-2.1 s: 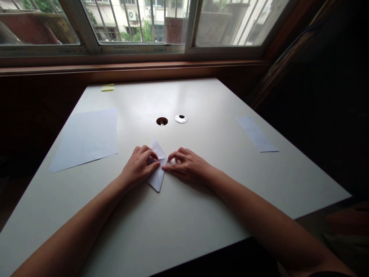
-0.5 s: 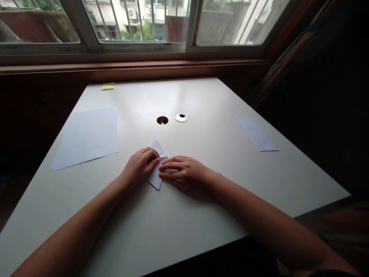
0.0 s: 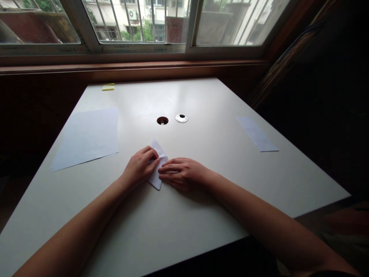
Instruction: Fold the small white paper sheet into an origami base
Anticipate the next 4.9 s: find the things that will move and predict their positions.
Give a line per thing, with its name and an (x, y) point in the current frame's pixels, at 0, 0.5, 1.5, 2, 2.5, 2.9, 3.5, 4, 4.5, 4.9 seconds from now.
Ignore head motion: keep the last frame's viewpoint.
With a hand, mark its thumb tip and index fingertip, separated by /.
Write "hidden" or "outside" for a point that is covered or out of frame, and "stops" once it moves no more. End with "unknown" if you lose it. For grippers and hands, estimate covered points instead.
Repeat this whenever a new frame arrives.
left hand: (158, 160)/(158, 161) (159, 160)/(156, 160) (159, 159)/(157, 161) (159, 159)/(157, 160) (158, 159)/(156, 160) (158, 158)/(157, 160) (161, 163)/(157, 164) (159, 159)/(157, 161) (155, 156)/(155, 154) (160, 164)/(166, 161)
right hand: (170, 181)/(160, 179) (171, 181)/(161, 180) (170, 177)/(161, 176) (171, 166)/(162, 161) (170, 172)/(163, 167) (170, 183)/(163, 179) (170, 183)/(162, 180) (170, 188)/(162, 186) stops

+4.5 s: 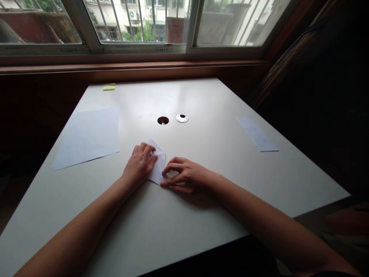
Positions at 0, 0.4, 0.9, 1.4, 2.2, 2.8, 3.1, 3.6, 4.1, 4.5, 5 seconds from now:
folded white origami paper: (157, 163) (158, 163) (157, 163) (154, 162) (160, 162) (163, 157) (163, 156) (163, 155) (162, 156) stops
left hand: (155, 156)/(156, 153) (160, 164)/(167, 160) (160, 162)/(166, 154) (151, 152)/(155, 142) (161, 169)/(168, 156) (160, 167)/(168, 164) (159, 167)/(166, 162) (161, 164)/(164, 165) (160, 160)/(158, 161) (160, 163)/(160, 165) (159, 161)/(157, 162)
right hand: (172, 189)/(163, 187) (173, 188)/(163, 186) (173, 190)/(163, 189) (176, 180)/(170, 181) (177, 170)/(172, 166) (179, 169)/(174, 162) (180, 164)/(176, 163) (178, 166)/(178, 168) (180, 164)/(172, 157) (175, 169)/(172, 167) (176, 174)/(175, 174)

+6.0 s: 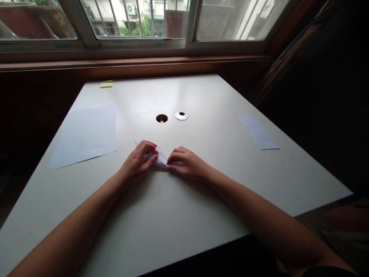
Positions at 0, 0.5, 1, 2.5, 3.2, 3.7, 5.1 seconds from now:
folded white origami paper: (159, 156) (160, 155) (161, 155) (167, 160) (174, 165) (174, 168) (173, 172)
left hand: (156, 157)/(157, 152) (157, 157)/(160, 154) (159, 158)/(163, 156) (160, 167)/(168, 163) (164, 169)/(172, 166) (161, 162)/(164, 155) (156, 157)/(156, 159)
right hand: (170, 168)/(168, 167) (173, 163)/(170, 162) (170, 162)/(170, 162) (180, 152)/(180, 147) (177, 155)/(169, 152) (175, 157)/(166, 152) (171, 168)/(163, 161)

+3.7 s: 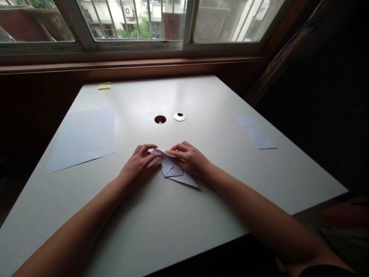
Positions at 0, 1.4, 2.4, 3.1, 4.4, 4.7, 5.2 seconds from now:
folded white origami paper: (173, 168) (171, 173) (171, 172) (172, 170) (172, 181) stops
left hand: (160, 164)/(162, 156) (154, 159)/(154, 160) (153, 159)/(153, 157) (153, 160)/(153, 159) (154, 161)/(156, 161) (153, 161)/(156, 159) (157, 173)/(161, 171)
right hand: (174, 158)/(165, 153) (170, 169)/(162, 163) (173, 164)/(164, 152) (176, 161)/(173, 150) (172, 170)/(160, 166) (167, 180)/(158, 169) (172, 171)/(162, 167)

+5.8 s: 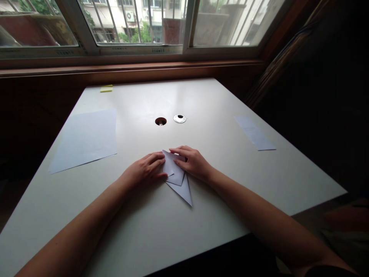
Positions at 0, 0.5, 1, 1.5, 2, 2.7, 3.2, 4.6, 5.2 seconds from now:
right hand: (177, 160)/(168, 151) (175, 164)/(163, 158) (174, 168)/(164, 164) (177, 169)/(168, 166) (177, 170)/(171, 169) (180, 169)/(168, 160) (180, 170)/(168, 165) (179, 173)/(170, 168) (180, 174)/(169, 169)

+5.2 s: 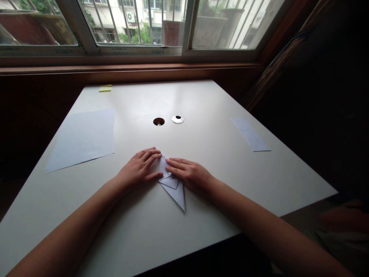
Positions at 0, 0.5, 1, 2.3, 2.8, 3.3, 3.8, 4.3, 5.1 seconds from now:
left hand: (161, 174)/(164, 156) (162, 174)/(164, 156) (162, 174)/(164, 157) (162, 174)/(166, 156) (162, 174)/(166, 156) (162, 174)/(166, 156) (161, 173)/(166, 156) (160, 174)/(166, 157) (161, 174)/(169, 164)

